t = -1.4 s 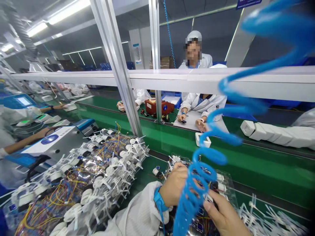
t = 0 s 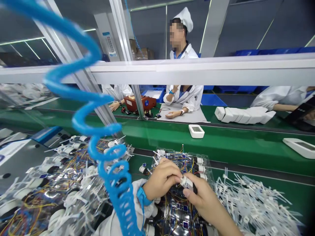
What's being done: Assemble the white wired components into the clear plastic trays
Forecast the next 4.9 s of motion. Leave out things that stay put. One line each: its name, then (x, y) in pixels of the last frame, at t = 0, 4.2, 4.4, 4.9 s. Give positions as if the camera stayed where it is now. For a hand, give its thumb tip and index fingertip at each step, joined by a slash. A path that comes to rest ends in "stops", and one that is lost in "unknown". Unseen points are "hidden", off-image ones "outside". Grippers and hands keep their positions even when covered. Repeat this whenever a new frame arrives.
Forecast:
white and black pump with tubing: (188, 183) (183, 176) stops
left hand: (182, 178)/(183, 180) (175, 175)/(176, 175) (178, 179)/(180, 179) (177, 176)/(179, 177)
right hand: (181, 187)/(180, 188) (179, 181)/(177, 172) (179, 181)/(176, 175) (180, 181)/(176, 174)

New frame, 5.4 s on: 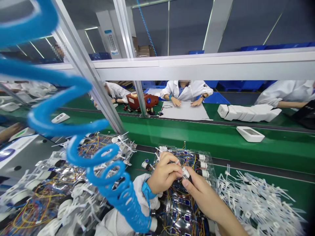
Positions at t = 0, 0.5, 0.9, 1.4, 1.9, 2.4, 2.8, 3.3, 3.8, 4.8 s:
white and black pump with tubing: (186, 173) (185, 176) (186, 175) (187, 175) (187, 175) (178, 212) outside outside outside outside
left hand: (181, 172)/(182, 174) (183, 178)/(183, 177) (184, 177)/(184, 178) (182, 177)/(182, 176) (184, 176)/(184, 178) (151, 174)/(156, 172) (155, 204)/(158, 201) outside outside outside/(145, 234)
right hand: (181, 178)/(177, 166) (181, 180)/(177, 171) (181, 180)/(178, 171) (181, 179)/(179, 173) (182, 178)/(182, 178) (179, 234)/(177, 214) outside outside outside outside/(148, 232)

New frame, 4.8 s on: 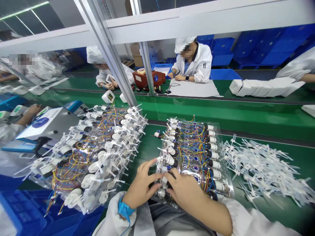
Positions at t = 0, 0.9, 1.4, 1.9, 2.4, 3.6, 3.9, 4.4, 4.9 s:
white and black pump with tubing: (164, 186) (165, 178) stops
small blue valve with wires: (157, 134) (157, 134) (161, 129) (166, 121) (190, 147) (194, 139) (191, 137) (188, 136) (263, 123)
left hand: (158, 183)/(163, 176) (158, 141)/(155, 130) (162, 135)/(162, 133) (168, 116)/(167, 113) (193, 158)/(192, 151) (198, 142)/(202, 129) (197, 140)/(199, 128) (199, 140)/(197, 132) (166, 122)/(166, 112)

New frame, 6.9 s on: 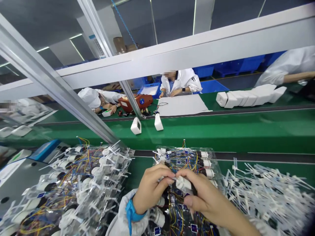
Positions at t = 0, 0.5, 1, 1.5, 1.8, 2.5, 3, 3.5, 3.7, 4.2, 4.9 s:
white and black wired pump: (184, 185) (184, 188) (184, 187) (183, 188) (182, 188) (182, 191) (183, 191) (184, 192) (184, 191) (183, 191) (183, 187)
white connector with translucent tubes: (174, 178) (171, 181) (170, 181) (168, 183) (170, 183) (172, 186) (175, 187) (175, 187) (175, 186) (173, 186) (173, 182)
left hand: (173, 178)/(176, 177) (172, 180)/(174, 181) (173, 181)/(175, 181) (172, 181)/(175, 183) (174, 183)/(175, 183) (176, 186)/(177, 185) (178, 188)/(179, 187) (176, 186)/(178, 188) (178, 186)/(179, 189) (175, 186)/(177, 185) (175, 185)/(177, 177)
right hand: (187, 202)/(176, 183) (184, 205)/(177, 186) (185, 203)/(176, 186) (183, 204)/(175, 187) (180, 204)/(174, 187) (174, 202)/(174, 191) (177, 200)/(176, 192) (179, 203)/(176, 192) (177, 203)/(175, 191) (176, 202)/(178, 194) (178, 195)/(176, 187)

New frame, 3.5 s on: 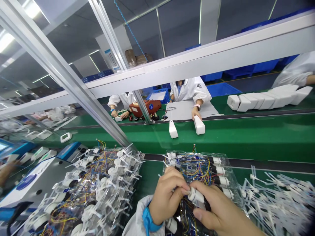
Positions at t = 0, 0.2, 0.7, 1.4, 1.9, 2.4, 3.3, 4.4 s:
white and black wired pump: (196, 197) (196, 196) (196, 195) (195, 192) (189, 190) (191, 184) stops
white connector with translucent tubes: (187, 190) (187, 189) (185, 189) (185, 185) (173, 172) (177, 172) (182, 177) (182, 178)
left hand: (189, 190)/(190, 192) (190, 189)/(192, 193) (187, 189)/(189, 189) (188, 188)/(188, 181) (169, 167)/(161, 159) (173, 177)/(176, 181) (185, 193)/(186, 190) (185, 188)/(186, 188)
right hand: (191, 207)/(188, 197) (190, 207)/(187, 196) (189, 206)/(190, 199) (190, 200)/(188, 192) (187, 199)/(183, 183) (188, 191)/(186, 177) (188, 193)/(186, 182) (188, 194)/(185, 182)

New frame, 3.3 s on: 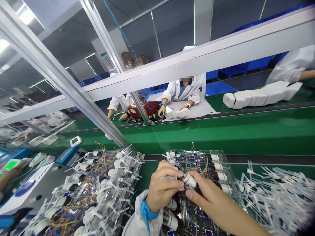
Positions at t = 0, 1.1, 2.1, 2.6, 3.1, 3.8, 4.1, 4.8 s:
white and black wired pump: (190, 182) (190, 183) (191, 184) (192, 183) (193, 184) (193, 182) (195, 185) (199, 194)
white connector with translucent tubes: (180, 175) (181, 175) (182, 177) (184, 175) (184, 176) (185, 176) (186, 178) (183, 187)
left hand: (183, 189)/(184, 186) (183, 184)/(185, 185) (186, 188)/(188, 189) (188, 187)/(190, 188) (185, 186)/(187, 188) (187, 186)/(190, 190) (188, 191)/(189, 192) unknown
right hand: (186, 189)/(185, 180) (187, 190)/(184, 180) (187, 194)/(186, 185) (189, 190)/(187, 179) (191, 192)/(189, 183) (191, 192)/(190, 182) (192, 194)/(190, 187) (195, 201)/(195, 190)

